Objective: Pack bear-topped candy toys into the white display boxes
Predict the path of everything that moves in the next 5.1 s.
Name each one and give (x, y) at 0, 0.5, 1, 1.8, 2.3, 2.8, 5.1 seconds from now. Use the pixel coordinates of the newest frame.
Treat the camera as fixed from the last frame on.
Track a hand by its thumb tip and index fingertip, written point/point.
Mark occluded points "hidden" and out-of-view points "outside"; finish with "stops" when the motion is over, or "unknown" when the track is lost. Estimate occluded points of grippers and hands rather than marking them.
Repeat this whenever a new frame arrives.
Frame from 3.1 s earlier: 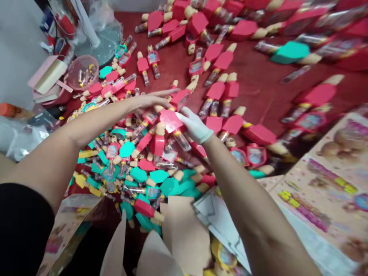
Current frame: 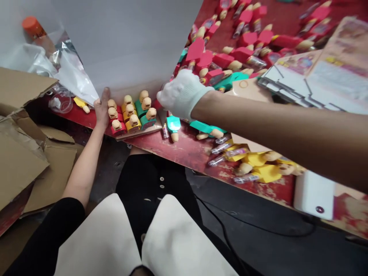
bear-print display box: (133, 107) (134, 102) (136, 104) (135, 113) (137, 111) (135, 112) (144, 126)
red bear candy toy: (202, 112) (202, 112) (202, 112) (171, 123) (165, 118) (159, 114) hidden
left hand: (105, 85)/(104, 107) (101, 83)/(104, 103) (88, 99)/(108, 107) (164, 151)/(159, 136) (164, 150)/(159, 139) (167, 154)/(169, 145) unknown

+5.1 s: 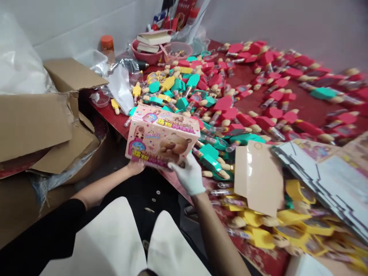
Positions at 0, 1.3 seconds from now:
bear-print display box: (163, 140) (171, 131)

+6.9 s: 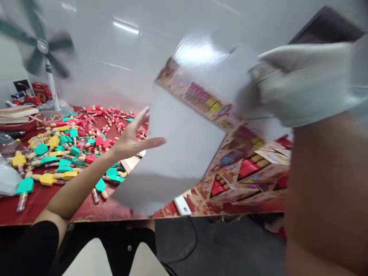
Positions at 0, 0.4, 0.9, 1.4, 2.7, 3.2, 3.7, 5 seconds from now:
bear-print display box: (184, 138) (129, 164) (116, 162) (99, 207) (95, 202) (103, 213) (102, 222) (90, 126)
left hand: (161, 140)/(153, 120) (126, 150)/(118, 149) (106, 154)/(99, 151) (66, 209)/(68, 191) (71, 224)/(80, 199) (79, 194)/(80, 188) (86, 232)/(91, 216) (88, 163)/(78, 143)
right hand: (257, 62)/(243, 77) (129, 126)/(145, 112) (114, 128)/(135, 110) (91, 218)/(107, 201) unknown

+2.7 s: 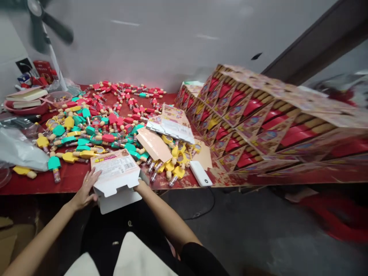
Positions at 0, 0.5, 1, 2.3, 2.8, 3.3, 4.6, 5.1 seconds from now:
bear-print display box: (116, 178) (126, 187) (125, 194) (103, 100) (98, 108) stops
bear-print display box: (173, 124) (173, 124) (173, 124) (173, 124) (179, 116) (204, 88) (124, 198) (128, 197)
left hand: (99, 196)/(102, 175) (103, 170)/(102, 165) (113, 202)/(115, 190) (109, 138)/(95, 118) (122, 153)/(122, 134) (240, 42)/(195, 44) (98, 187)/(104, 173) (116, 223)/(118, 199)

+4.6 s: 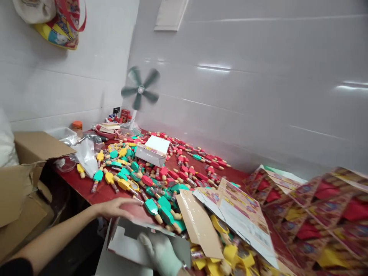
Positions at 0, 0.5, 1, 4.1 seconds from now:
bear-print display box: (144, 245) (146, 249) (155, 247) (181, 160)
bear-print display box: (241, 219) (241, 219) (241, 219) (202, 210)
left hand: (129, 212)/(137, 205) (123, 266)/(133, 243) (139, 216)/(139, 214) unknown

